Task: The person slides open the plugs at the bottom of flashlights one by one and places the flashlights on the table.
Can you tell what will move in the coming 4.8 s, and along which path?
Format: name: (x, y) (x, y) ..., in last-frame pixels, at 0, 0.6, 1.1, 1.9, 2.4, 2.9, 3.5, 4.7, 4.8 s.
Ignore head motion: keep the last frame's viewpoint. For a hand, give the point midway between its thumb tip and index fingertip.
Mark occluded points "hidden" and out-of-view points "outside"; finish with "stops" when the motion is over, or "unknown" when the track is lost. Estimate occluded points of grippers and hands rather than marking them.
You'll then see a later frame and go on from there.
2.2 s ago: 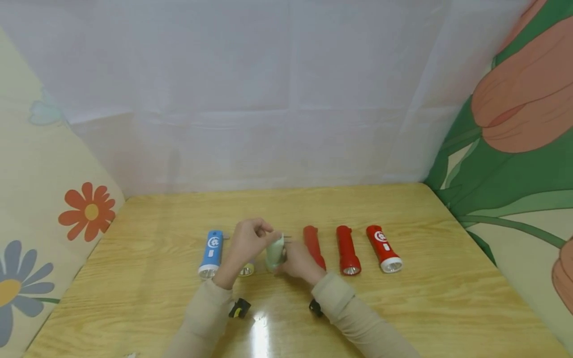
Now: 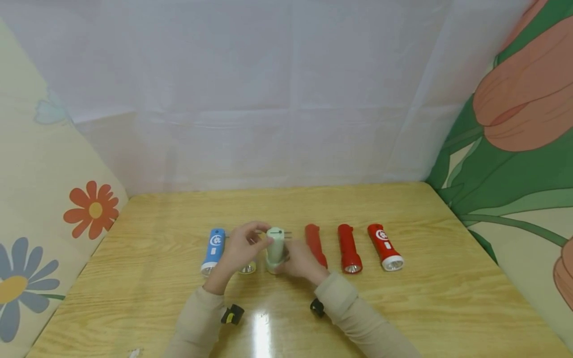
left hand: (274, 237) (272, 232) stops

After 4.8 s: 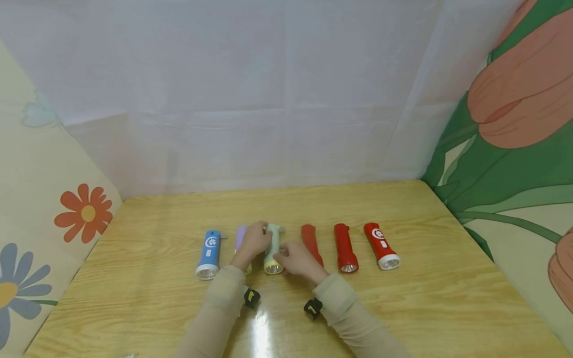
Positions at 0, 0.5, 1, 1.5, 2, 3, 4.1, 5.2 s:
left hand: (270, 229) (270, 229) (271, 228) (274, 235) (277, 241) (283, 247) (297, 227) (305, 228)
right hand: (275, 258) (277, 258) (282, 254) (295, 258) (310, 260) (340, 263) (326, 257) (318, 257)

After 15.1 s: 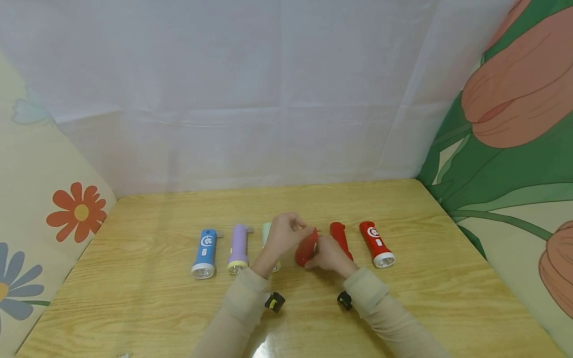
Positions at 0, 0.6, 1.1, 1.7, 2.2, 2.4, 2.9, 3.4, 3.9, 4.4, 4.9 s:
left hand: (312, 231) (313, 231) (313, 230) (311, 231) (307, 236) (307, 236) (309, 236) (307, 231) (305, 228) (301, 224) (301, 223)

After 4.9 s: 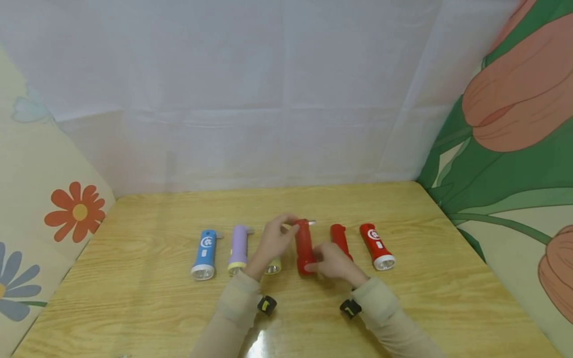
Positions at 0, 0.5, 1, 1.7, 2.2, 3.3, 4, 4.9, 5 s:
right hand: (307, 266) (308, 265) (310, 261) (309, 257) (308, 251) (308, 252) (309, 253) (315, 251) (316, 250)

